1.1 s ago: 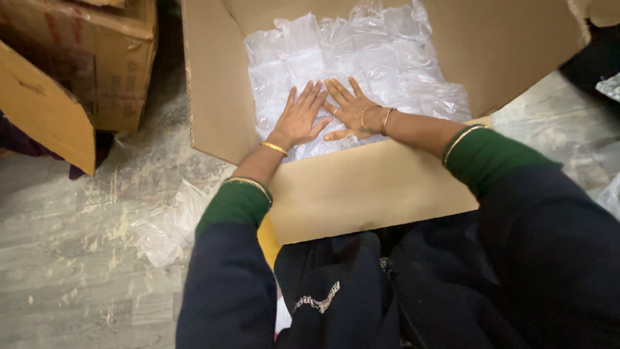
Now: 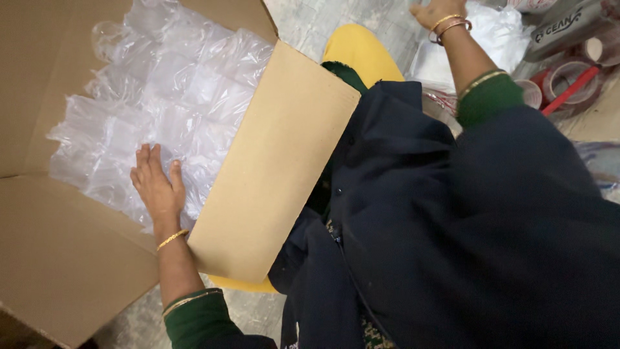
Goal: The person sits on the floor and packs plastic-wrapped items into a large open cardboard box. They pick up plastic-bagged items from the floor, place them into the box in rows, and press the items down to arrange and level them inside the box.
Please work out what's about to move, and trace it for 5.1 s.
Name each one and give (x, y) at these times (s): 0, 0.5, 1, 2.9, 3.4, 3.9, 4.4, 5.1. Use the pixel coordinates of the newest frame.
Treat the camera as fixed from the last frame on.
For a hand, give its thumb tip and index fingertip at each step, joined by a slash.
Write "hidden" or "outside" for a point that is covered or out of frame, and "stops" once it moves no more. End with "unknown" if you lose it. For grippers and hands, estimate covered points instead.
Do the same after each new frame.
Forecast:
clear plastic-wrapped item: hidden hidden hidden hidden hidden outside (171, 56) (146, 67)
left hand: (177, 164)/(157, 146) (185, 156)/(164, 140) (192, 146)/(168, 132) (175, 166)/(157, 155) (174, 167)/(157, 157) (180, 161)/(162, 151) (190, 145)/(171, 136) (192, 135)/(174, 129)

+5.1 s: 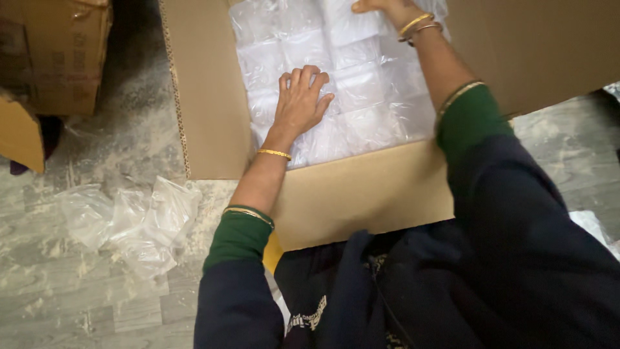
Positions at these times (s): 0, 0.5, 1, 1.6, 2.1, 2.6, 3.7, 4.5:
clear plastic-bagged item: (145, 250) (145, 250) (145, 250) (145, 250) (145, 250) (145, 250) (145, 250) (132, 249)
left hand: (331, 97)/(326, 80) (330, 97)/(326, 80) (316, 99)/(314, 80) (283, 96)/(285, 78) (278, 174)/(259, 151) (287, 172)/(268, 157) (314, 161)/(295, 140) (183, 210)/(134, 185)
right hand: outside (403, 66)/(413, 48) (362, 103)/(359, 64) (342, 176)/(357, 134) (350, 212)/(355, 178) (515, 231)/(545, 194) (435, 70)/(424, 19) (415, 53)/(427, 4)

